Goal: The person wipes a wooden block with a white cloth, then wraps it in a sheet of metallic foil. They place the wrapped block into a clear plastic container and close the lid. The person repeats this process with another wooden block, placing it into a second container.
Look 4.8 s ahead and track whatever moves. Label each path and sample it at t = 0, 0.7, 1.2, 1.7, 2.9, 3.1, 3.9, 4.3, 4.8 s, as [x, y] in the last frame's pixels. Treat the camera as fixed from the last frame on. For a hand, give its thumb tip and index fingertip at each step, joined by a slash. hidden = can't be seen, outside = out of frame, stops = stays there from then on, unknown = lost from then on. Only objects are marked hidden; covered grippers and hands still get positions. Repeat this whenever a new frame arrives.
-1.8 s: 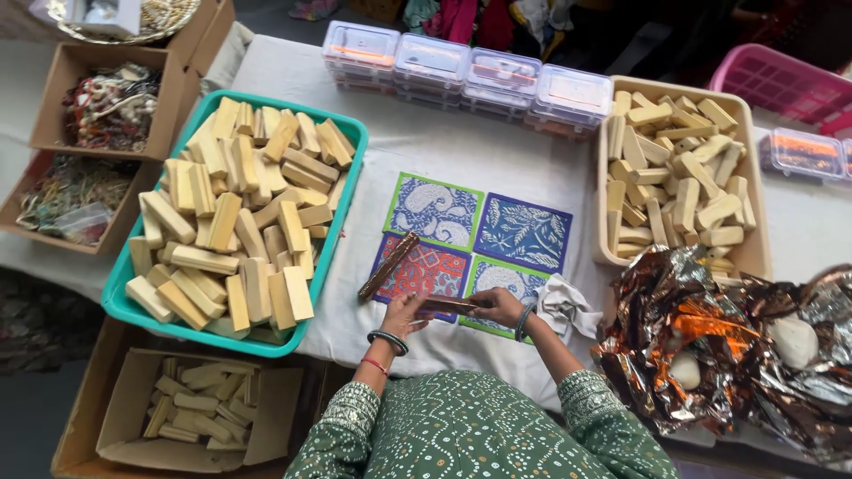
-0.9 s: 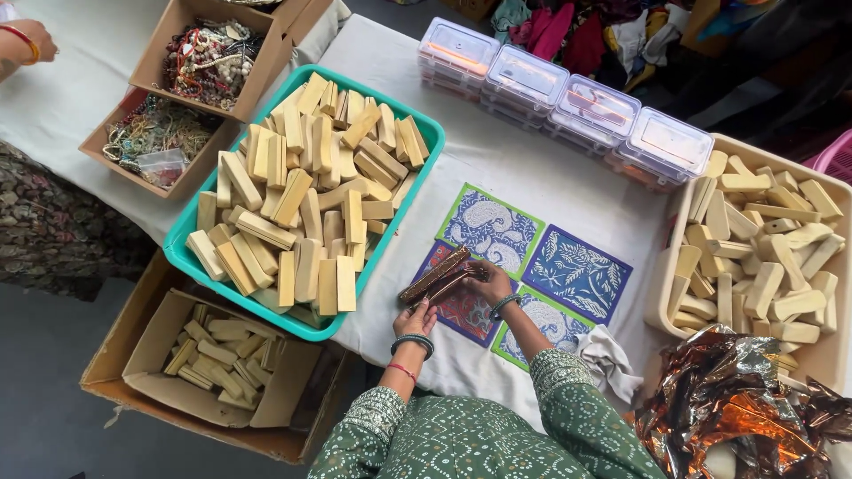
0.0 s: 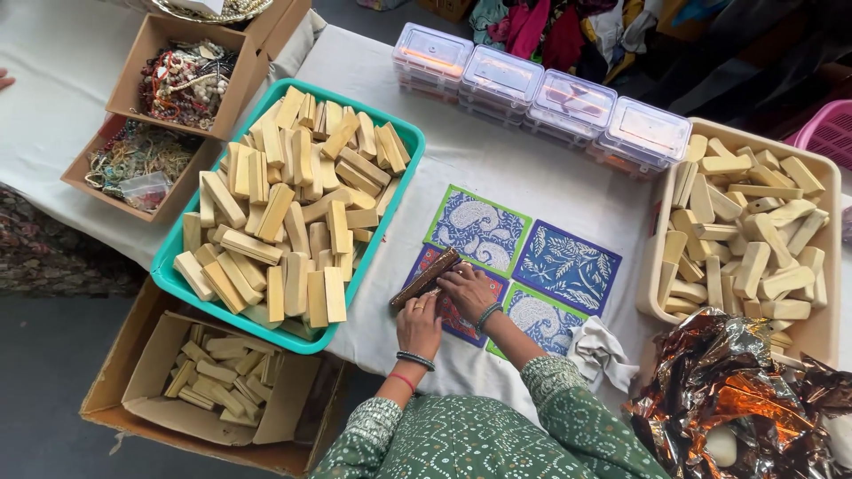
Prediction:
copper foil-wrapped block: [439, 287] [449, 304] [451, 301] [445, 291] [444, 288] [447, 291] stops
white cloth: [602, 354] [602, 354] [602, 354] [602, 354] [602, 354] [602, 354] [602, 354] [578, 339] [590, 337]
left hand: [441, 319]/[434, 295] [442, 321]/[439, 306] [441, 317]/[435, 305] [442, 313]/[422, 306] [429, 320]/[415, 306] [433, 322]/[416, 301] [441, 324]/[442, 295] [480, 330]/[481, 313] [445, 313]/[446, 301]
right hand: [450, 292]/[438, 279] [459, 313]/[451, 295] [468, 306]/[459, 283] [456, 307]/[443, 288] [462, 310]/[463, 287] [462, 311]/[463, 289] [549, 363]/[552, 349] [562, 355]/[587, 337] [602, 351]/[611, 345]

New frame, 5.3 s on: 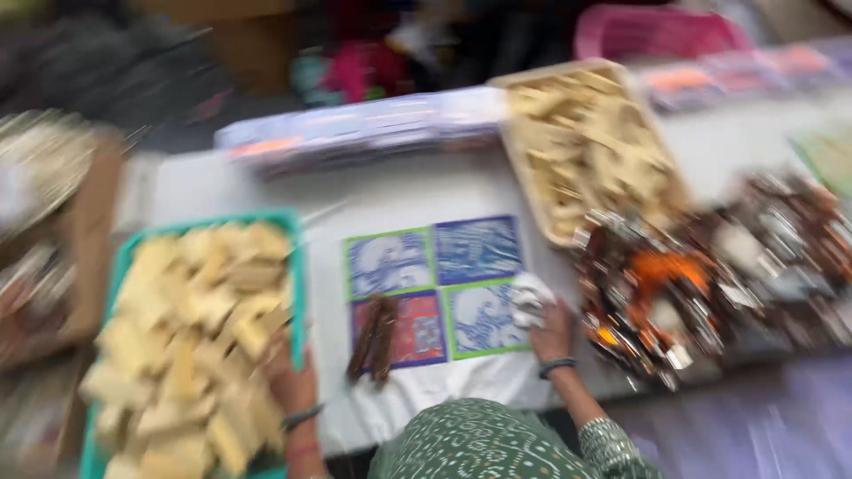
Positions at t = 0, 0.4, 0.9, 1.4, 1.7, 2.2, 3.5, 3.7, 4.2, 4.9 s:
white cloth: [530, 298] [546, 294] [546, 294] [546, 294] [539, 295] [525, 295] [545, 280] [564, 279] stops
clear plastic container with hinged lid: hidden outside outside [693, 411] [488, 308] [442, 292] [462, 279] [475, 287] [467, 287] [473, 275]
left hand: [303, 347]/[282, 333] [313, 307]/[294, 300] [417, 296]/[410, 282] [458, 314]/[455, 303] [449, 302]/[457, 299] [418, 300]/[415, 289] [425, 283]/[413, 269] [433, 281]/[433, 269] [458, 301]/[417, 265] [447, 314]/[428, 283]
right hand: [531, 325]/[543, 302] [681, 428]/[683, 428] outside [717, 406]/[746, 385] [505, 289]/[513, 268] [538, 293]/[536, 284] [531, 296]/[537, 264] [501, 311]/[504, 267] [497, 293]/[495, 275] [512, 232]/[512, 237]

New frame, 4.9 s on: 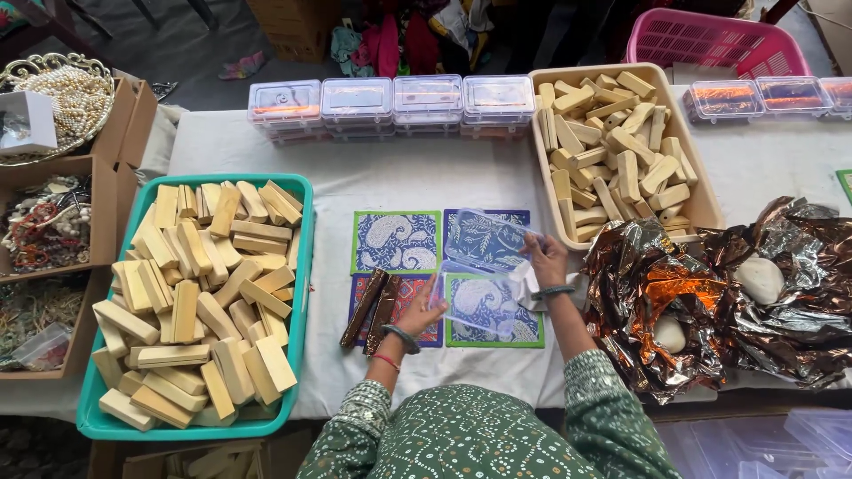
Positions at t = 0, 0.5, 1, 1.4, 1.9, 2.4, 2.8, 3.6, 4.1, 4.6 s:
white cloth: [524, 283] [522, 283] [477, 275] [458, 268] [429, 280] [453, 284] [472, 296] hidden hidden hidden
clear plastic container with hinged lid: [479, 271] [456, 268] [478, 265] [473, 262] [472, 265] [473, 260] [485, 264] [473, 274] stops
left hand: [448, 305]/[434, 273] [439, 297]/[414, 270] [456, 310]/[440, 266] [446, 308]/[427, 265] [452, 289]/[429, 258] [458, 291]/[449, 266] [463, 287]/[456, 263] [438, 271]/[436, 256] [450, 325]/[446, 295] [414, 303]/[414, 290]
right hand: [526, 234]/[525, 240] [539, 284]/[545, 281] [477, 280]/[477, 267] [478, 281]/[475, 269] [452, 304]/[443, 295] [485, 287]/[481, 274] [473, 307]/[480, 301] [522, 298]/[533, 289] [505, 286]/[507, 289] [486, 297]/[490, 278]

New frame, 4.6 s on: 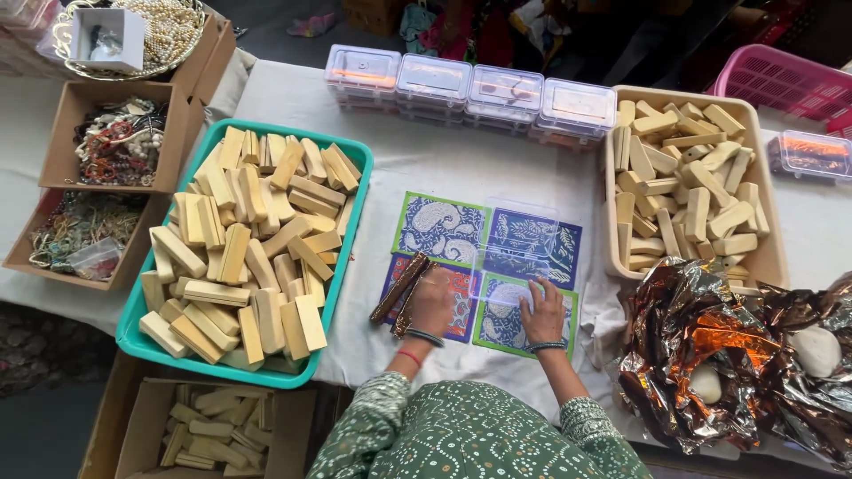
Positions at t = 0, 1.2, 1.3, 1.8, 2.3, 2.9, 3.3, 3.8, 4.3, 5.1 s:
copper foil-wrapped block: [398, 289] [397, 296] [399, 295] [398, 277] [512, 273] [504, 270] [506, 268] [504, 266] [507, 266] [512, 266]
left hand: [450, 288]/[452, 275] [492, 306]/[491, 285] [487, 307]/[493, 287] [482, 312]/[486, 299] [472, 314]/[490, 289] [467, 320]/[489, 291] [469, 318]/[490, 292] [480, 292]/[485, 257] [478, 292]/[480, 259] [489, 288]/[503, 266]
right hand: [521, 298]/[529, 280] [418, 287]/[405, 278] [413, 287]/[402, 283] [412, 280]/[406, 275] [522, 282]/[520, 271] [513, 276]/[511, 272] [512, 273]/[510, 270] [514, 273]/[508, 269] [513, 273]/[508, 268] [534, 292]/[542, 279]

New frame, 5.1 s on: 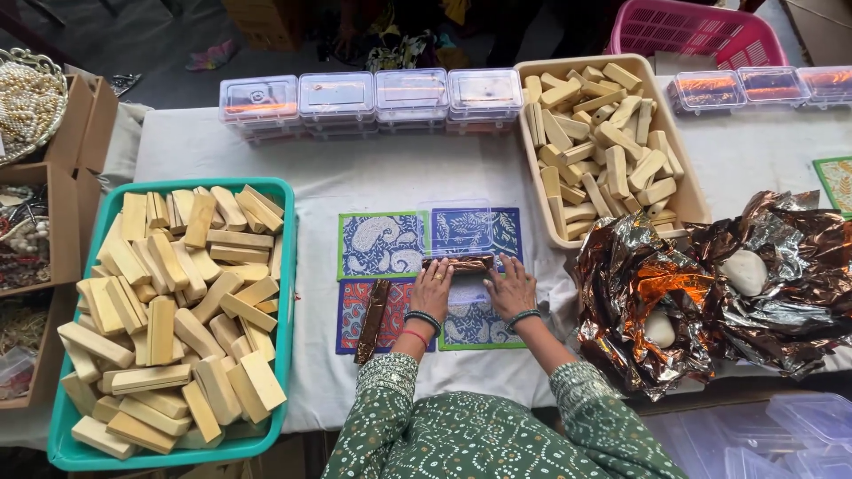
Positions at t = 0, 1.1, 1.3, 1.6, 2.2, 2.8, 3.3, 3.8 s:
copper foil-wrapped block: [373, 321] [373, 321] [373, 321] [369, 313] [371, 326] [373, 329] [457, 276] [454, 277]
left hand: [442, 290]/[450, 264] [443, 288]/[446, 264] [433, 306]/[433, 285] [376, 326]/[373, 313] [342, 336]/[337, 324] [339, 342]/[335, 334] [366, 320]/[363, 312] [437, 317]/[434, 287]
right hand: [485, 283]/[490, 268] [495, 275]/[495, 259] [484, 278]/[485, 262] [463, 279]/[461, 267] [375, 311]/[361, 307] [378, 321]/[376, 318] [472, 283]/[470, 273] [465, 287]/[463, 276]

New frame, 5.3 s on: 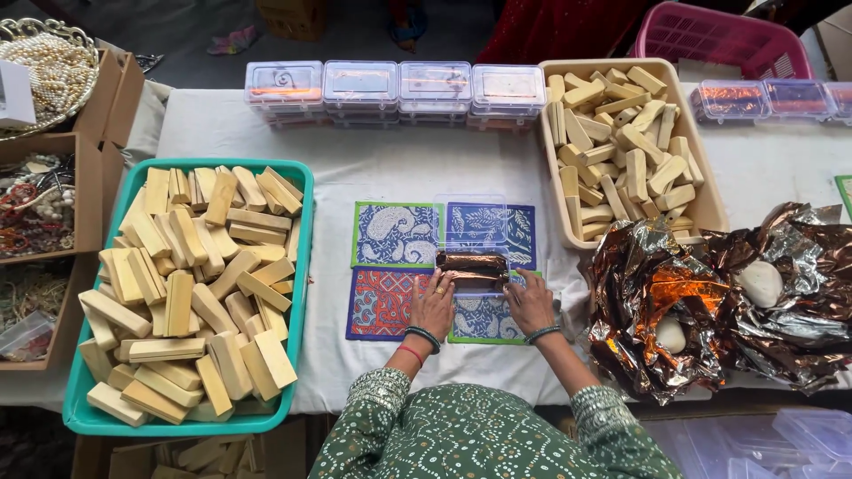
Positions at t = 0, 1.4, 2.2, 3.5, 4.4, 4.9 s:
left hand: [454, 307]/[452, 282] [454, 286]/[450, 259] [423, 275]/[412, 265] [435, 287]/[425, 270] [435, 283]/[432, 282] [448, 301]/[446, 278]
right hand: [504, 294]/[506, 286] [491, 277]/[493, 258] [526, 220]/[515, 229] [501, 278]/[505, 258] stops

